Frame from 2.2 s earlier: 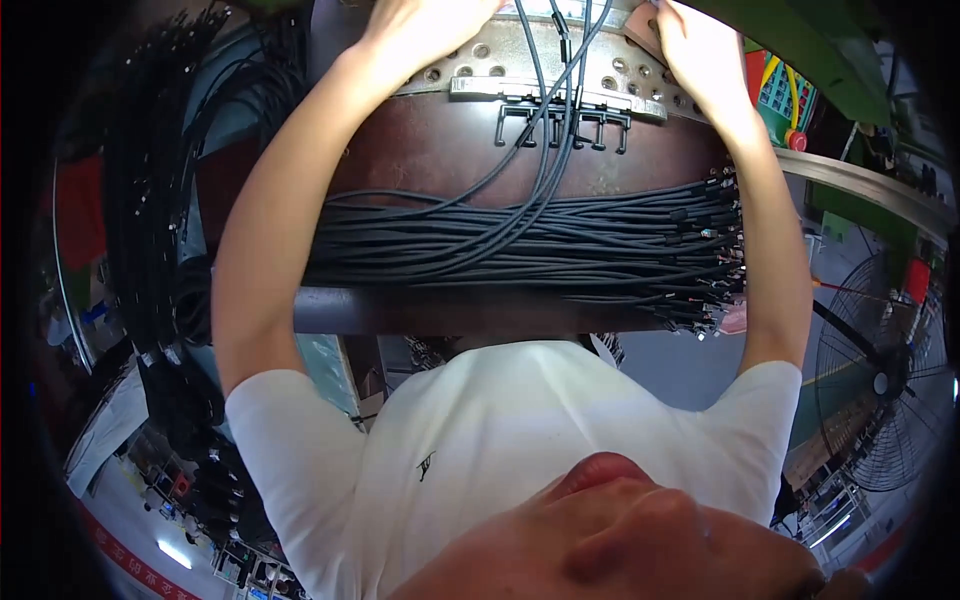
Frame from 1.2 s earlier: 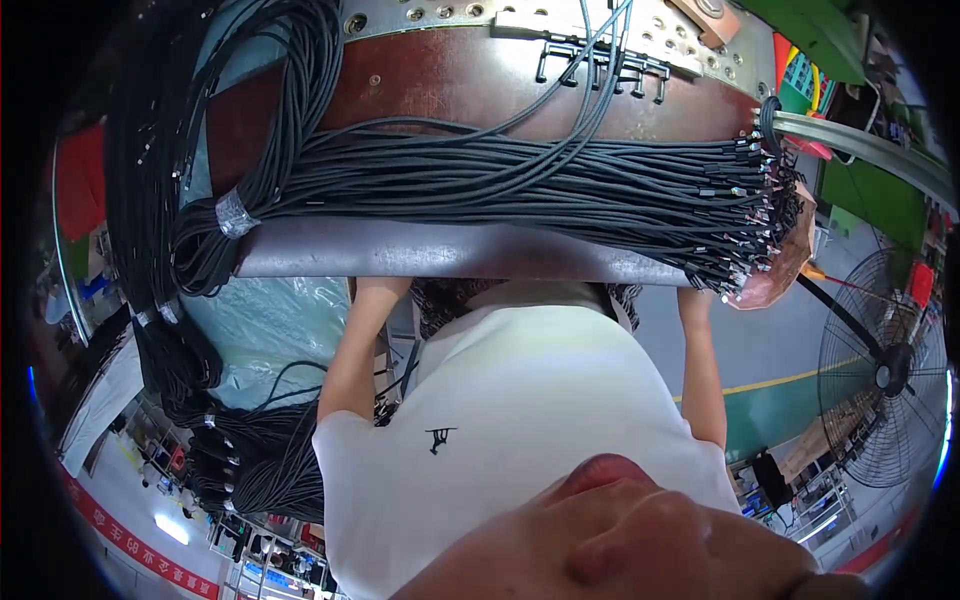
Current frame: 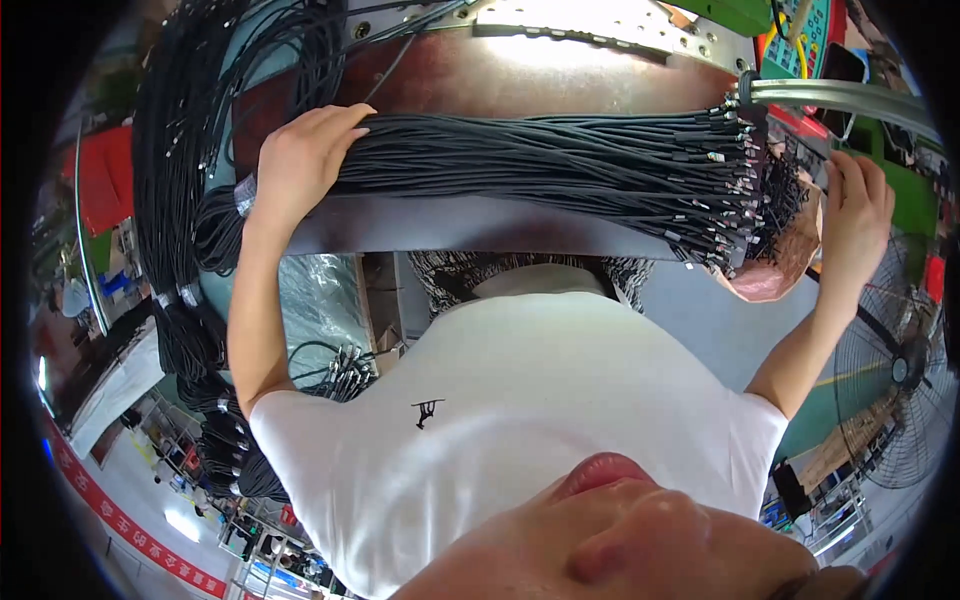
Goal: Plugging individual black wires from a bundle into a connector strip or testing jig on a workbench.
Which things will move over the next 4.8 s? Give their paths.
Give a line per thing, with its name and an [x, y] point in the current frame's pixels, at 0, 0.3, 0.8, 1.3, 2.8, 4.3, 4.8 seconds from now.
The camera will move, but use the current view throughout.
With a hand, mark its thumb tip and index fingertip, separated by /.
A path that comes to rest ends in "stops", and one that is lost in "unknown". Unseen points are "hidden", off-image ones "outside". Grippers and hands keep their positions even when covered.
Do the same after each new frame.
metal jig bar: [570, 32] [568, 30] [566, 56] [624, 105] [601, 99] [606, 110] [631, 114]
bunch of four black cables: hidden hidden [658, 182] [611, 165] [541, 162] [595, 166] [594, 176]
large bundle of black cables: [518, 154] [517, 156] [482, 167] stops
left hand: [357, 135]/[369, 107] [343, 125]/[351, 104] [694, 202]/[667, 204] [626, 165]/[646, 198] [557, 141]/[599, 167] [601, 150]/[626, 178] [568, 159]/[567, 185]
right hand: [818, 153]/[826, 142] [611, 63]/[623, 35] [623, 61]/[610, 41] [721, 90]/[717, 67] [599, 101]/[584, 93] [638, 108]/[624, 92] [695, 102]/[691, 89]

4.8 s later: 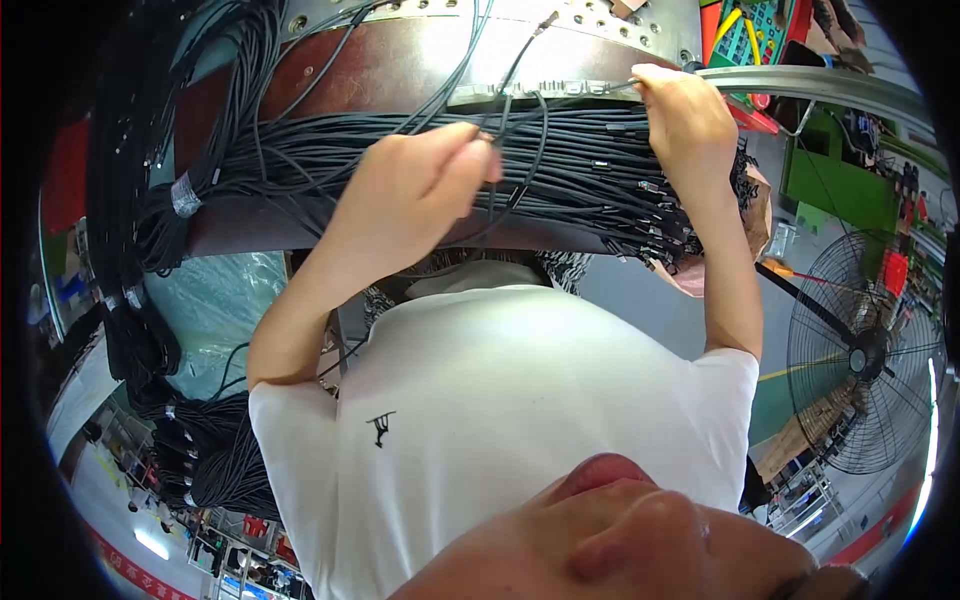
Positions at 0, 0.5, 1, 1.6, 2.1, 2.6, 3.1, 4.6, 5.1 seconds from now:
metal jig bar: [547, 91] [542, 87] [533, 77] [533, 64] [514, 77] [514, 77] [514, 77] hidden hidden
metal jig bar: hidden hidden hidden hidden hidden hidden [396, 9] [497, 8] [497, 8]
bunch of four black cables: [447, 87] [447, 87] [447, 87] [447, 87] [468, 55] [498, 53] [178, 119] hidden hidden
bunch of four black cables: [502, 157] [552, 151] [573, 156] [550, 149] [458, 57] stops
left hand: [484, 143]/[486, 173] [549, 168]/[547, 197] [618, 147]/[583, 205] outside outside [520, 13]/[543, 36] unknown
right hand: [633, 87]/[629, 72] [580, 93]/[578, 81] [610, 85]/[602, 63] [611, 98]/[611, 86] outside outside outside/[379, 19] outside outside

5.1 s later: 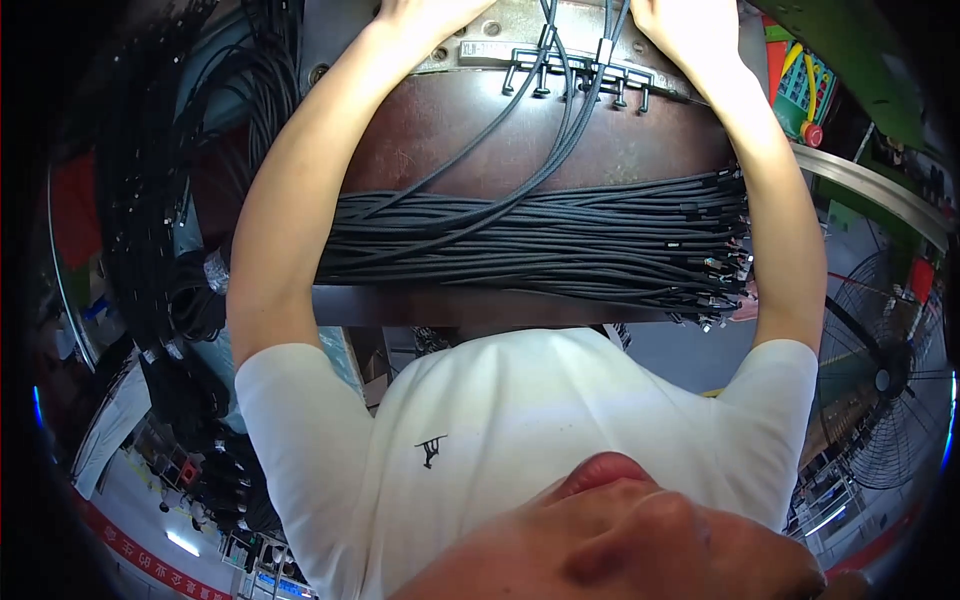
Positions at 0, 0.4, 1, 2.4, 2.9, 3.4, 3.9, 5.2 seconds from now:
black plastic molding runner: [578, 78] [578, 78] [578, 78] [542, 78] hidden hidden hidden hidden
bunch of four black cables: hidden hidden hidden hidden hidden [687, 258] [624, 251] [364, 203]
large bundle of black cables: [518, 240] [518, 240] [518, 240] [518, 240] [549, 200] [475, 197] stops
left hand: outside outside [401, 303]/[399, 292] [543, 267]/[545, 155] [340, 180]/[340, 158] [706, 266]/[673, 269] [638, 261]/[644, 265] [385, 198]/[385, 184]
right hand: outside/[639, 11] outside [684, 302]/[694, 280] [568, 112]/[588, 55] [741, 195]/[775, 179] [607, 317]/[613, 302] [748, 194]/[700, 181] [489, 271]/[485, 266]

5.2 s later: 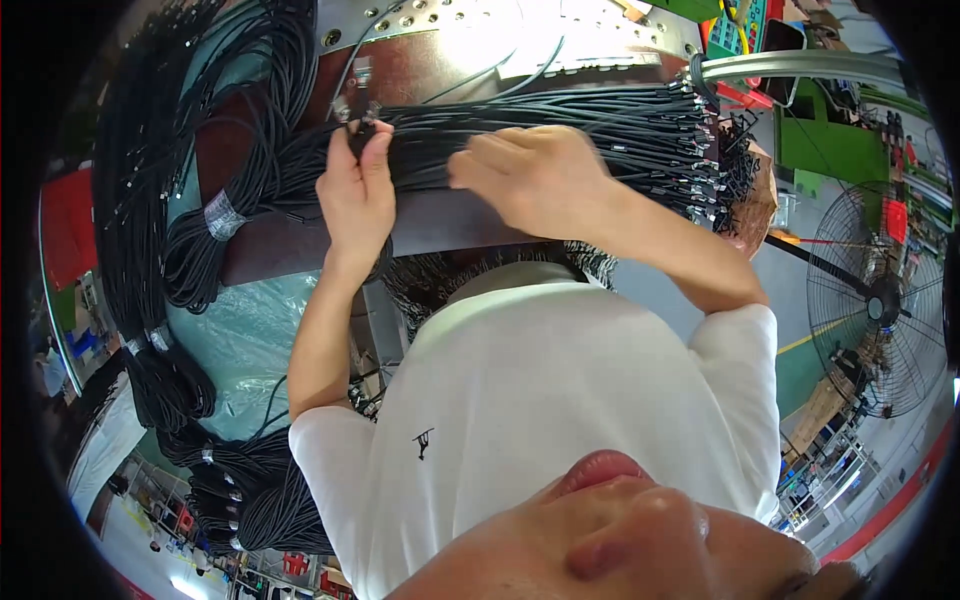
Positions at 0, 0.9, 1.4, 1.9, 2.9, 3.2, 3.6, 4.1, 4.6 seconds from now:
metal jig bar: [562, 66] [562, 66] [550, 96] [548, 95] [571, 91] [567, 90] [570, 89] [579, 88] [578, 91]
bunch of four black cables: [360, 142] [600, 147] [531, 133] [503, 124] [570, 137] [572, 140] [562, 139] [579, 139] [601, 133]
left hand: [381, 134]/[379, 128] [583, 144]/[582, 155] [533, 124]/[545, 146] [504, 111]/[534, 122] [574, 158]/[585, 184] [587, 157]/[597, 175] [564, 142]/[575, 171] [567, 147]/[552, 168] [611, 122]/[596, 166]
right hand: [479, 183]/[475, 174] [629, 173]/[633, 162] [572, 96]/[574, 80] [562, 92]/[551, 79] [583, 92]/[583, 77] [579, 102]/[575, 87] [582, 100]/[579, 88] [627, 92]/[620, 77] [614, 94]/[609, 77]

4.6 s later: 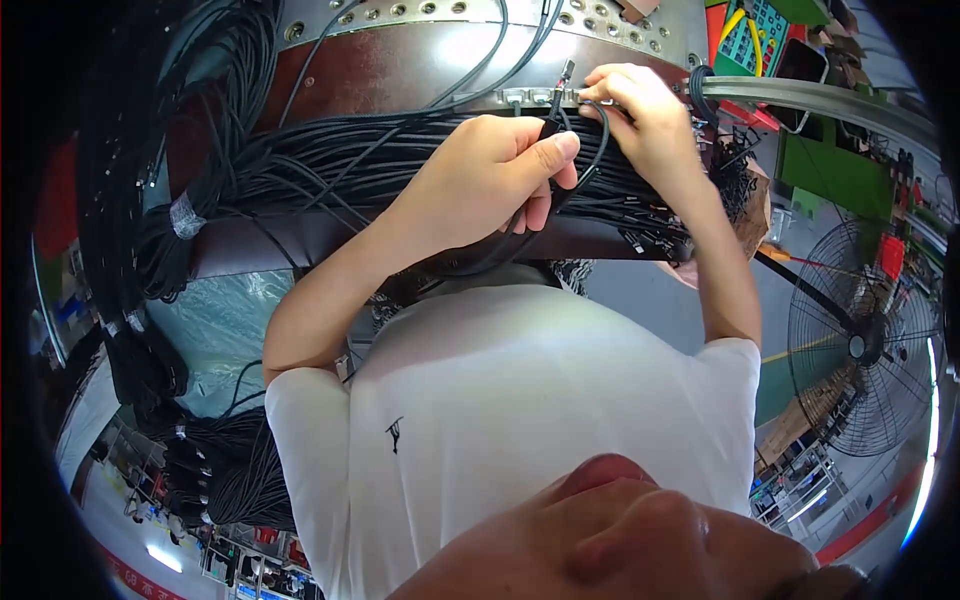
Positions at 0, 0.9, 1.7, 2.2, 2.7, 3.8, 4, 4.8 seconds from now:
metal jig bar: [552, 97] [547, 96] [584, 93] [539, 99] hidden hidden hidden hidden
bunch of four black cables: [502, 67] [502, 67] [519, 82] hidden hidden hidden hidden hidden
bunch of four black cables: [562, 157] [578, 175] [579, 171] [562, 192] [479, 75] [482, 77] [479, 69] [488, 83]
left hand: [577, 143]/[558, 189] outside [552, 9]/[572, 43] [273, 94]/[332, 124] outside outside outside outside
right hand: [596, 102]/[592, 84] [606, 108]/[614, 98] outside [570, 103]/[561, 75] outside outside outside outside

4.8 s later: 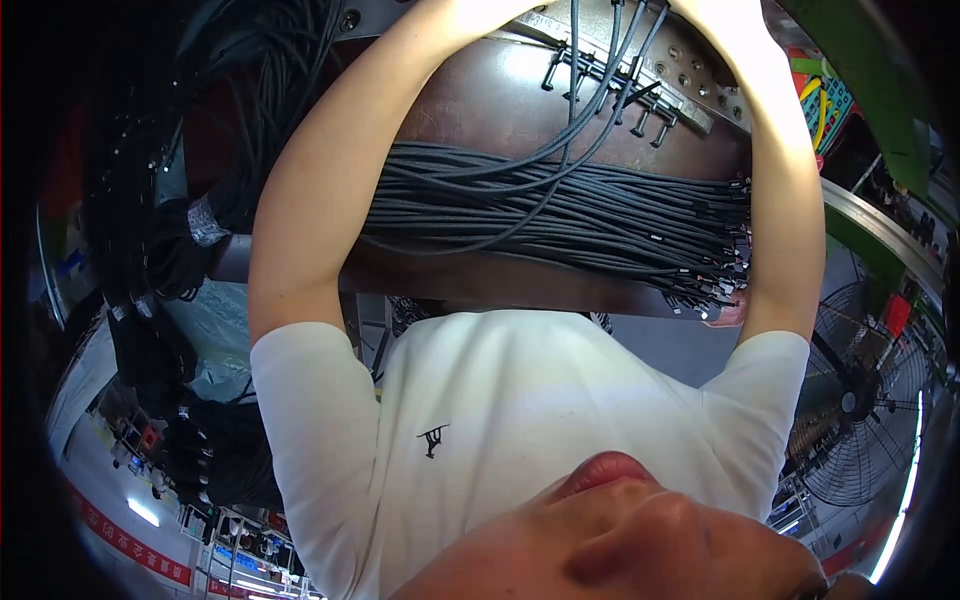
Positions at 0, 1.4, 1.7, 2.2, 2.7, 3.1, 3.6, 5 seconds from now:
left hand: outside outside outside [448, 29]/outside [385, 254]/[383, 234] [390, 242]/[391, 235] [454, 316]/[448, 286] [608, 252]/[614, 160]
right hand: outside outside/[674, 11] [683, 2]/[694, 4] [781, 193]/[810, 157] [646, 284]/[658, 264] [657, 270]/[662, 252] [820, 351]/[831, 340] outside

